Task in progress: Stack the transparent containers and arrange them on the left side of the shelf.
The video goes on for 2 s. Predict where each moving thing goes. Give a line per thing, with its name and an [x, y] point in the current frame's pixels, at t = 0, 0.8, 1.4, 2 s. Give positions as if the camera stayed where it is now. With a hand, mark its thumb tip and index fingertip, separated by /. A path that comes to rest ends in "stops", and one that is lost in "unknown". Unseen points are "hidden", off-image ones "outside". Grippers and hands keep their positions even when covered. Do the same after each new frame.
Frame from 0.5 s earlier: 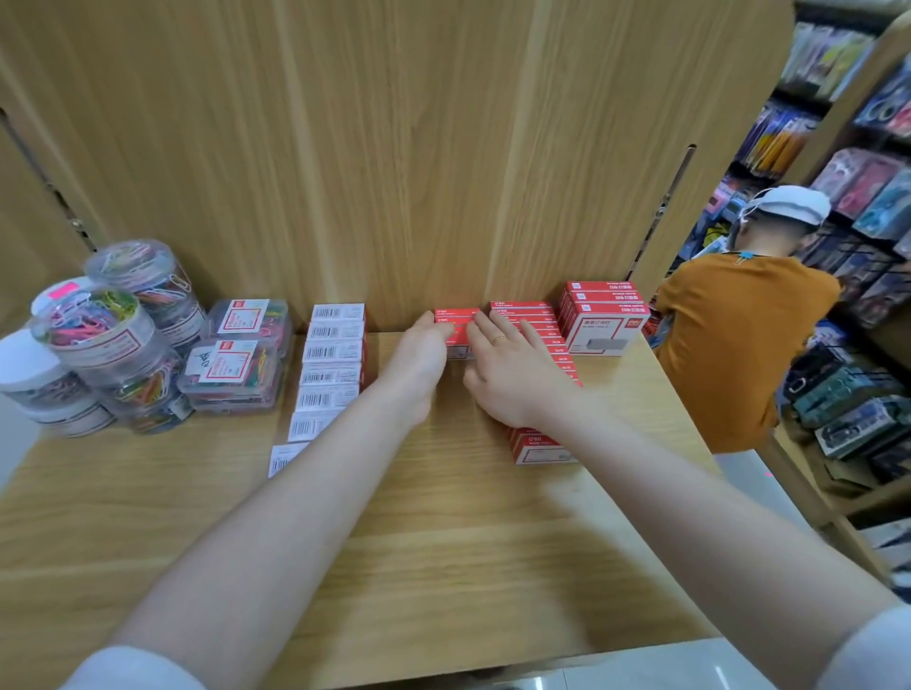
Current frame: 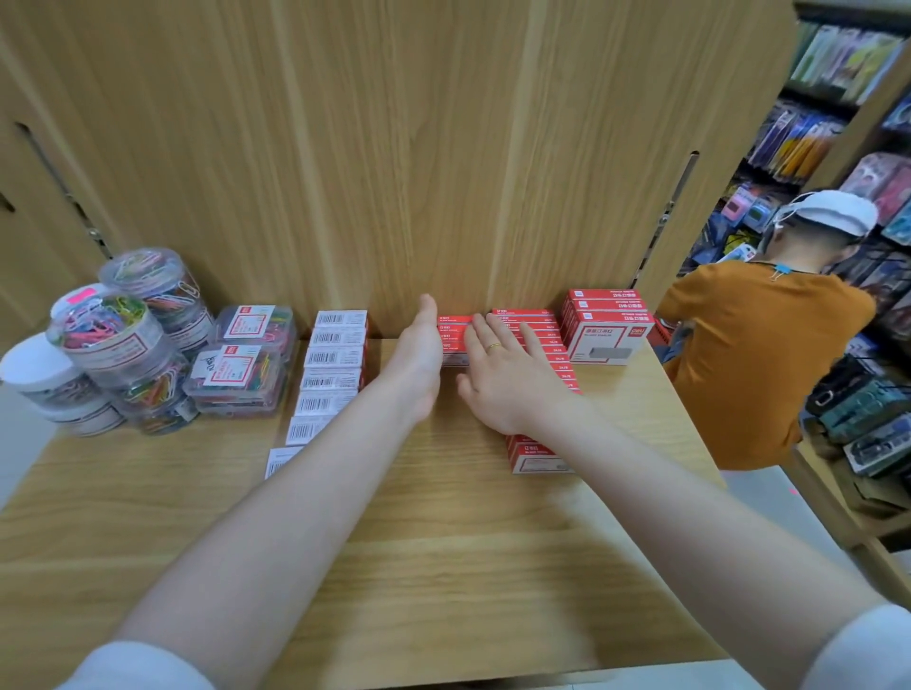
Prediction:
small stack of red staple boxes: [455, 340] [468, 340] [472, 341] [463, 358]
left hand: [430, 298]/[446, 325] [459, 345]/[467, 315] [469, 350]/[472, 300] [362, 333]/[378, 313]
right hand: [457, 367]/[468, 318] [614, 338]/[650, 283] [608, 346]/[623, 308] [560, 389]/[567, 304]

